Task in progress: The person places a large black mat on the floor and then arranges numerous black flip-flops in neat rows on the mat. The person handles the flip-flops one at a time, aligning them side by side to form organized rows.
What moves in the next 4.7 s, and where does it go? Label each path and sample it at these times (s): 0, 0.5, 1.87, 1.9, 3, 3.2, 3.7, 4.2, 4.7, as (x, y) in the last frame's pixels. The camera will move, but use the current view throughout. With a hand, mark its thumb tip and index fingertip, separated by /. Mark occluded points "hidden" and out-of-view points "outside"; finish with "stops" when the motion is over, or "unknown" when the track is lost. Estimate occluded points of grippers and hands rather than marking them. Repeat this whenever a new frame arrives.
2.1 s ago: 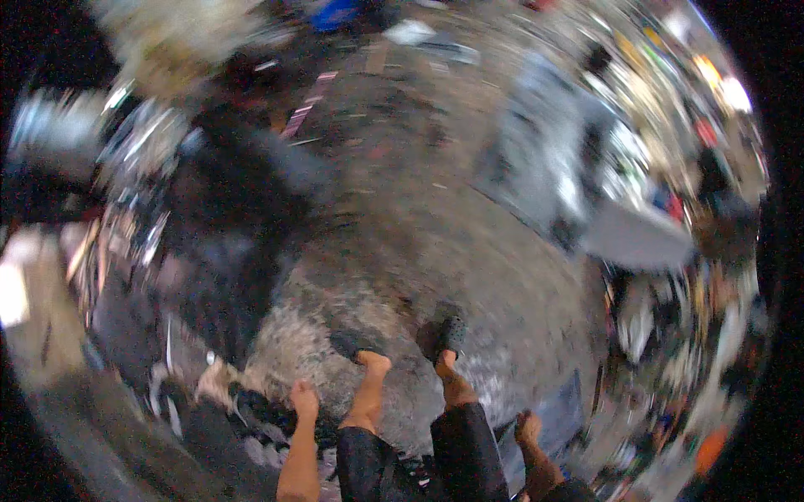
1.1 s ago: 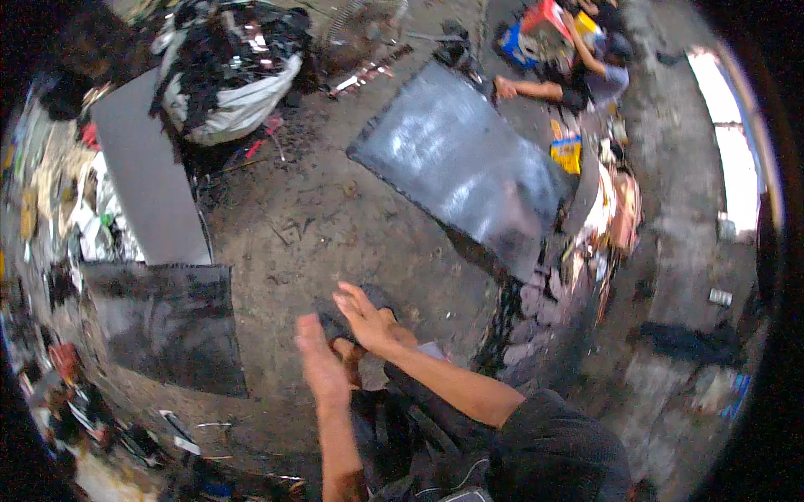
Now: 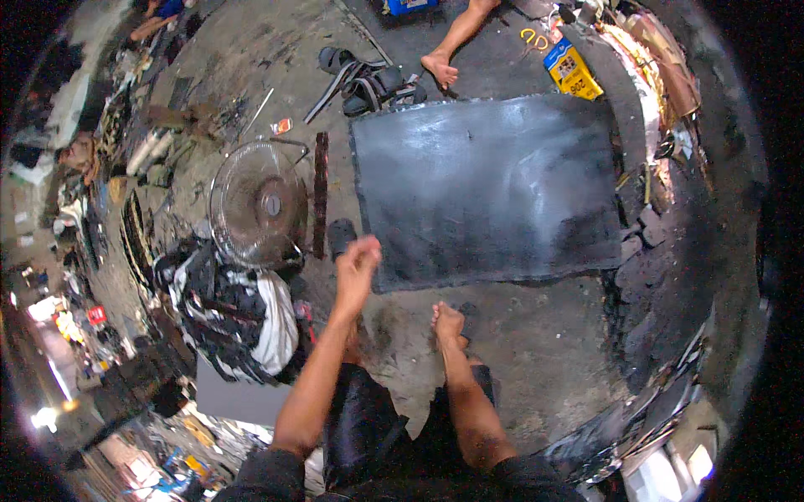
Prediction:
large black rubber mat: (487, 191) (469, 191) (476, 194) (478, 197) outside (588, 482) (551, 400) (527, 335) (539, 345)
left hand: (380, 256)/(378, 247) (367, 124)/(368, 105) (429, 102)/(416, 104) (432, 103)/(418, 102) unknown
right hand: (439, 300)/(431, 307) (403, 286)/(400, 291) (395, 289)/(386, 294) (396, 293)/(390, 298) outside outside (475, 425)/(468, 429) (425, 343)/(422, 353) (496, 349)/(492, 357)

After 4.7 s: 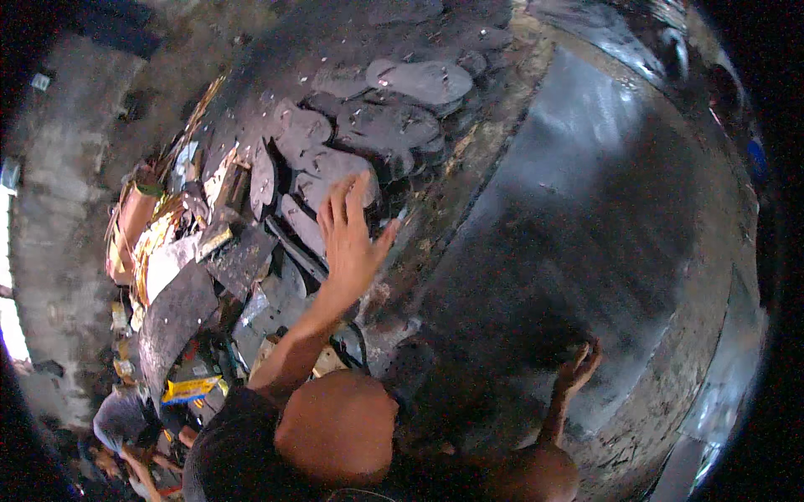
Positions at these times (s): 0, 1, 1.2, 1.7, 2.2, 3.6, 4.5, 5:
black flip-flop: (337, 173) (247, 169) (437, 253) (463, 322) stops
black flip-flop: hidden hidden hidden hidden hidden (499, 281) (482, 294) (482, 294)
left hand: (385, 223)/(358, 178) (245, 192)/(233, 172) (358, 219)/(358, 195) (424, 300)/(417, 285) (432, 306)/(426, 278) (463, 272)/(466, 258) (474, 215)/(467, 178) (381, 235)/(351, 193)
right hand: (584, 341)/(598, 332) (536, 355)/(540, 348) (548, 313)/(549, 294) (494, 342)/(510, 329) (498, 347)/(531, 339) (553, 298)/(553, 290) (557, 322)/(577, 315) (547, 338)/(562, 327)

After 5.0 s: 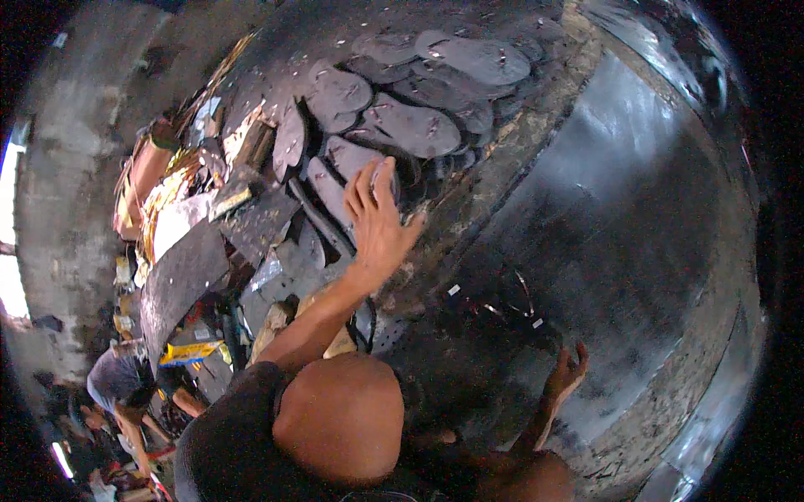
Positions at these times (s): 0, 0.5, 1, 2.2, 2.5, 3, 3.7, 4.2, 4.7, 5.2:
black flip-flop: (358, 163) (529, 229) (539, 256) stops
black flip-flop: hidden hidden (361, 208) (518, 316) (633, 350) (625, 337) (625, 337) (625, 337) (587, 357) (559, 278)
black flip-flop: hidden hidden (418, 123) (418, 123) (422, 120) (528, 323) (558, 229) stops
left hand: (426, 209)/(404, 158) (487, 203)/(479, 171) (509, 230)/(504, 215) (502, 287)/(517, 261) (439, 146)/(436, 113) (518, 313)/(540, 295) (534, 197)/(525, 181) (526, 193)/(527, 169) (539, 246)/(549, 282) (535, 223)/(535, 198)
right hand: (565, 343)/(580, 335) (601, 309)/(606, 289) (566, 283)/(579, 275) (541, 326)/(554, 309) (629, 370)/(632, 369) (545, 342)/(559, 320) (586, 259)/(596, 253) (595, 266)/(612, 260) (585, 383)/(596, 359) (577, 357)/(589, 340)

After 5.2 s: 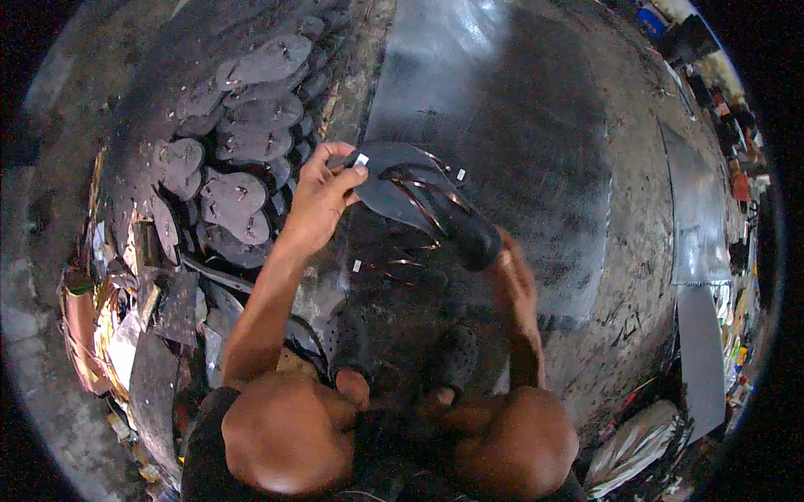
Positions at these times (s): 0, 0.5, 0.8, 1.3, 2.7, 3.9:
black flip-flop: (425, 201) (436, 190) (427, 125) (424, 136) (421, 125) (421, 125)
black flip-flop: hidden hidden hidden hidden (431, 56) (422, 103)
left hand: (362, 170)/(354, 150) (376, 196)/(392, 181) (382, 121)/(370, 108) (380, 134)/(373, 121) (398, 45)/(397, 53) (340, 12)/outside
right hand: (492, 257)/(499, 234) (482, 191)/(483, 180) (463, 131)/(477, 122) (461, 148)/(483, 134) (483, 73)/(483, 76) (505, 93)/(522, 81)

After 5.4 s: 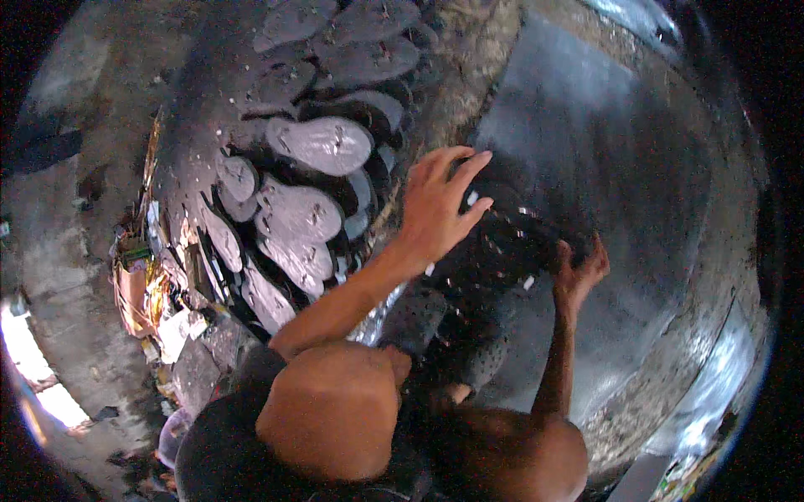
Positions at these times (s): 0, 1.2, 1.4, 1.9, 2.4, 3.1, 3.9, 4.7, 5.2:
black flip-flop: hidden (519, 170) (516, 177) (513, 187) (519, 182) stops
black flip-flop: hidden hidden hidden hidden hidden (564, 97) (533, 148) stops
black flip-flop: hidden hidden hidden hidden hidden hidden hidden (538, 205) (563, 130)
left hand: (470, 203)/(461, 160) (490, 147)/(479, 135) (484, 154)/(465, 139) (481, 159)/(467, 153) (349, 125)/(329, 104) (510, 72)/(495, 39) (489, 131)/(483, 117) (490, 193)/(529, 168) (514, 121)/(505, 108)
right hand: (564, 243)/(595, 232) (565, 205)/(571, 190) (561, 208)/(571, 192) (559, 208)/(580, 196) (619, 240)/(626, 232) (619, 162)/(612, 146) (566, 175)/(585, 161) (574, 236)/(606, 185) (610, 158)/(611, 147)

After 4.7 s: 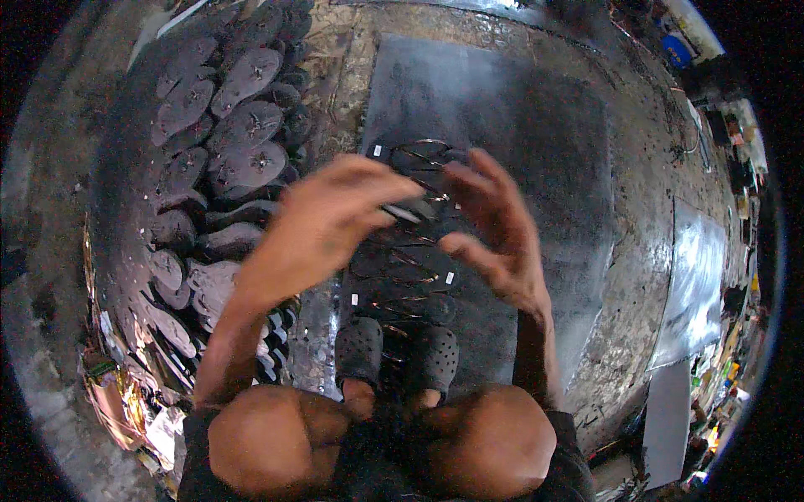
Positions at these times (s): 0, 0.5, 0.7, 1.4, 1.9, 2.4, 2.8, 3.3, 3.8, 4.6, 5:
black flip-flop: (412, 205) (441, 130) (431, 118) stops
black flip-flop: hidden hidden hidden hidden (206, 39) (450, 29) (435, 103) stops
black flip-flop: hidden hidden hidden hidden hidden hidden hidden hidden outside (432, 73) (437, 70)
left hand: (370, 210)/(394, 176) (394, 138)/(386, 129) (388, 109)/(374, 103) (391, 92)/(378, 61) (207, 36)/(195, 29) (397, 16)/(390, 17) (393, 97)/(381, 94) (387, 62)/(366, 36) outside (397, 66)/(381, 63) (412, 74)/(413, 56)
right hand: (465, 220)/(483, 163) (496, 138)/(497, 128) (473, 130)/(483, 120) (492, 136)/(514, 118) (557, 168)/(571, 157) (494, 41)/(493, 43) (469, 110)/(477, 102) (494, 111)/(516, 98) (498, 12)/(506, 2) (475, 84)/(481, 79) (473, 84)/(480, 62)

